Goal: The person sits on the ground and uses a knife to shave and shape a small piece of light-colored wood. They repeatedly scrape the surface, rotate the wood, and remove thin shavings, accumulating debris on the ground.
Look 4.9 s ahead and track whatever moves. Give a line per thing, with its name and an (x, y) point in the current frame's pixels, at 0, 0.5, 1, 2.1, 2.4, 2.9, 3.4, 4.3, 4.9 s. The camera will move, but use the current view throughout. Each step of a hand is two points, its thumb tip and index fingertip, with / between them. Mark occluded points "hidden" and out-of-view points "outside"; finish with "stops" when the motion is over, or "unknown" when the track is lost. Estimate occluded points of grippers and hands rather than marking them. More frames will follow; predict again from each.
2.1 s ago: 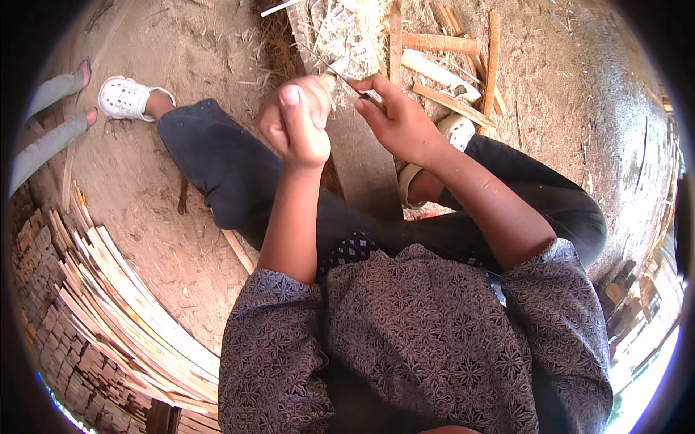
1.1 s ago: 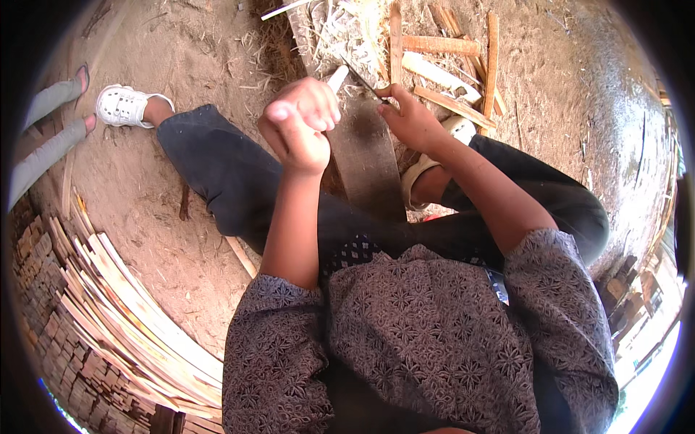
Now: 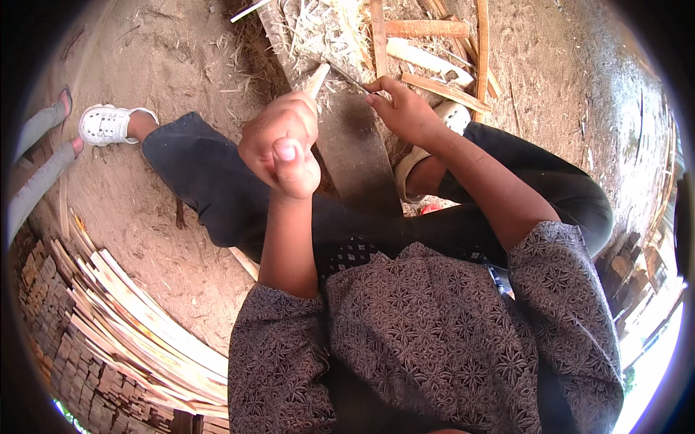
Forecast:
small light-colored wooden stick: (313, 86) (298, 96) (306, 96) (321, 92) (330, 87) (320, 99) (337, 90) (316, 94) (343, 95)
carving knife: (358, 86) (355, 95) (359, 84) (320, 60) (343, 65) (343, 82) (351, 74) (326, 75) (339, 72)
left hand: (281, 137)/(290, 150) (267, 132)/(282, 149) (241, 96)/(271, 126) (258, 55)/(287, 92) (274, 48)/(304, 88) (246, 86)/(291, 112) (273, 75)/(312, 105) (227, 105)/(273, 121) (277, 91)/(307, 115)
right hand: (370, 97)/(374, 92) (361, 110)/(366, 101) (367, 97)/(367, 82) (348, 81)/(342, 71) (379, 90)/(372, 80) (381, 100)/(374, 87) (384, 96)/(377, 84) (364, 96)/(354, 81) (373, 96)/(369, 89)

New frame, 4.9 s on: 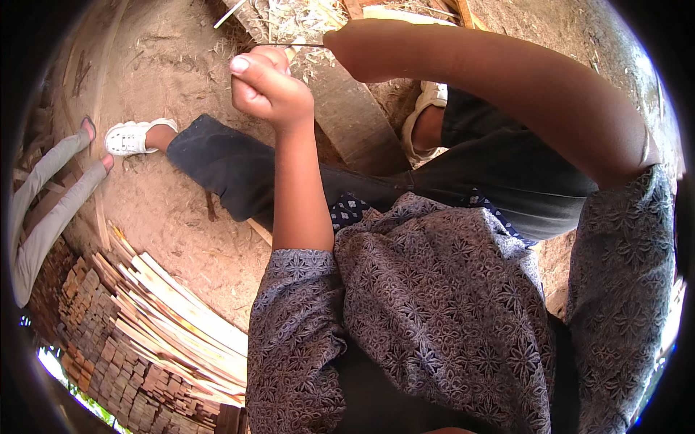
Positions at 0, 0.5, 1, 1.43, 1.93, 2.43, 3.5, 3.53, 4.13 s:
small light-colored wooden stick: (290, 54) (293, 51) (295, 61) (298, 69) (281, 70) (279, 63) (281, 61) (283, 60) (284, 50)
carving knife: (311, 44) (337, 35) (312, 43) (325, 58) (321, 42) (315, 41) (321, 47) (320, 43) (323, 36)
left hand: (226, 64)/(270, 80) (247, 60)/(279, 80) (295, 55)/(316, 73) (297, 92)/(314, 110) (298, 90)/(322, 110) (276, 82)/(311, 100) (286, 78)/(317, 97) (296, 75)/(323, 94) (302, 58)/(326, 80)
right hand: (349, 58)/(343, 53) (363, 58)/(359, 51) (349, 65)/(342, 58) (361, 67)/(354, 60) (351, 54)/(351, 47) (347, 51)/(342, 45) (350, 55)/(350, 49) (348, 53)/(347, 47) (350, 48)/(348, 43)

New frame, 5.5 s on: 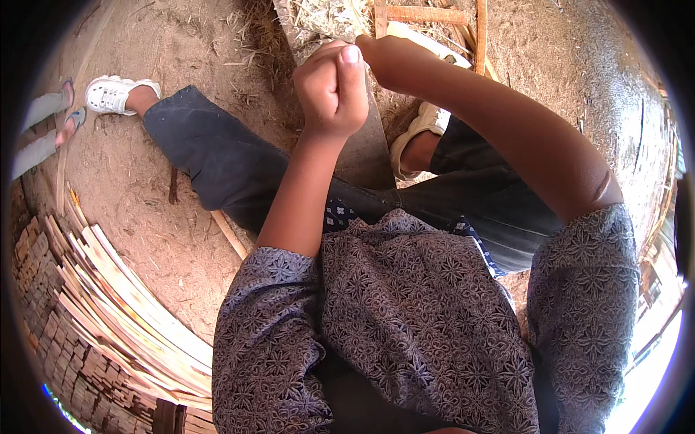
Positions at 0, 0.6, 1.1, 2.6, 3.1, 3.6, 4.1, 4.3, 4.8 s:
small light-colored wooden stick: hidden hidden (328, 45) (334, 30) (308, 29) (316, 25) (298, 25) (291, 31) (286, 33)
carving knife: (347, 41) (350, 40) (352, 39) (346, 35) (341, 45) (327, 57) (339, 62) (342, 60) (300, 52)
left hand: (344, 49)/(347, 81) (371, 56)/(365, 79) (364, 69)/(357, 88) (261, 2)/(297, 36) outside/(268, 19) (219, 21)/(270, 41) (224, 23)/(271, 36) (246, 27)/(263, 44) (231, 25)/(258, 48)
right hand: (375, 61)/(369, 53) (388, 69)/(382, 62) (381, 60)/(379, 52) (362, 56)/(359, 51) (353, 63)/(355, 49) (344, 79)/(341, 57) (349, 80)/(349, 68) (350, 76)/(348, 69) (334, 72)/(334, 63)

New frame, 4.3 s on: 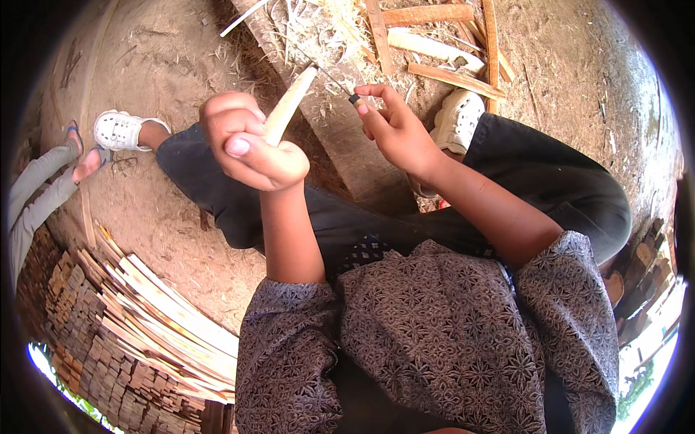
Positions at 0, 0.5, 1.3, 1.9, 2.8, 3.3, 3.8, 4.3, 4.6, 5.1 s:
small light-colored wooden stick: (282, 113) (278, 112) (283, 101) (287, 110) (293, 121) (291, 112) (298, 112) (314, 112) (318, 113) (309, 109)
carving knife: (347, 92) (301, 101) (345, 102) (343, 94) (352, 100) (316, 107) (342, 87) (349, 90) (340, 81) (344, 78)
left hand: (231, 132)/(258, 127) (215, 126)/(254, 130) (234, 91)/(265, 96) (238, 101)/(266, 105) (244, 188)/(276, 153) (212, 172)/(262, 166) (223, 164)/(270, 162) (263, 151)/(296, 156) (278, 145)/(301, 164) (280, 145)/(304, 168)
right hand: (359, 111)/(357, 99) (341, 120)/(340, 105) (352, 117)/(351, 99) (361, 104)/(363, 94) (365, 112)/(361, 102) (335, 127)/(333, 117) (353, 101)/(355, 91) (358, 104)/(360, 94) (351, 92)/(354, 87) (354, 91)/(361, 84)

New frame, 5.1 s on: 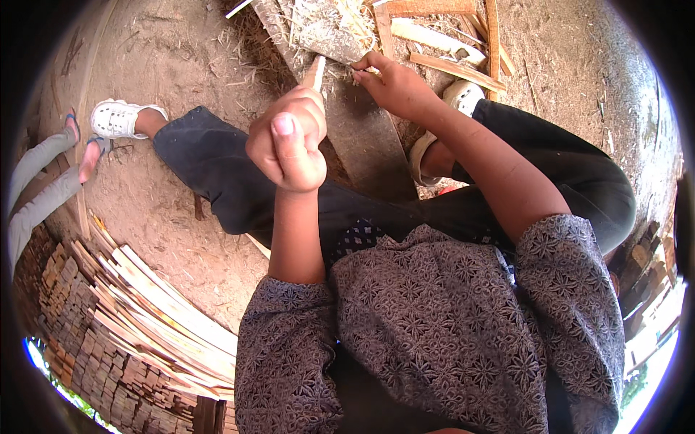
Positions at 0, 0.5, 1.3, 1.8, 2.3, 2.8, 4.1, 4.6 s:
small light-colored wooden stick: (313, 79) (301, 84) (296, 83) (317, 79) (309, 82) (312, 82) (317, 92) (312, 97)
carving knife: (345, 64) (346, 74) (341, 76) (351, 77) (358, 82) (353, 56) (353, 58) (353, 66)
left hand: (282, 111)/(304, 140) (269, 115)/(292, 140) (257, 105)/(274, 126) (315, 97)/(321, 124) (314, 114)/(326, 134) (365, 112)/(356, 130) (366, 119)/(361, 135) (350, 127)/(346, 140)
right hand: (355, 76)/(362, 71) (355, 85)/(364, 80) (352, 89)/(359, 84) (360, 85)/(367, 77) (377, 95)/(377, 83) (367, 61)/(369, 53) (369, 64)/(378, 56) (367, 74)/(377, 64)

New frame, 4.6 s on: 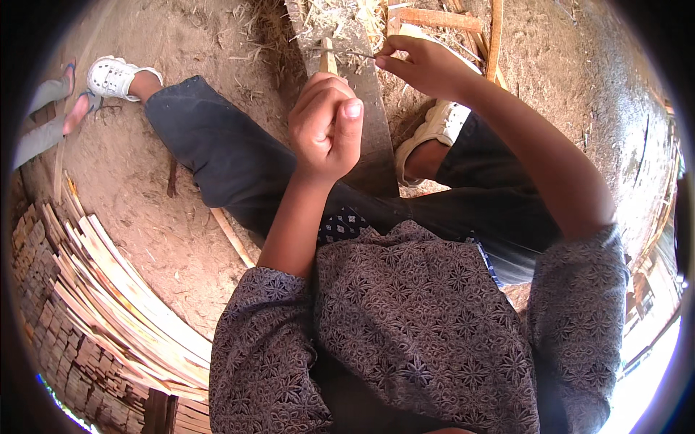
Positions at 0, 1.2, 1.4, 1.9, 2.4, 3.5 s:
small light-colored wooden stick: (328, 63) (332, 80) (335, 96) (336, 102) (339, 101) (333, 106)
carving knife: (363, 55) (354, 43) (352, 40) (359, 61) (361, 65) (370, 37)
left hand: (359, 96)/(350, 112) (369, 111)/(363, 110) (359, 130)/(324, 93) (337, 102)/(357, 98) (340, 103)/(358, 103) (329, 105)/(348, 105)
right hand: (375, 64)/(385, 59) (368, 52)/(376, 47) (366, 52)/(373, 47) (382, 66)/(384, 61) (383, 72)/(386, 65) (387, 47)/(394, 44)

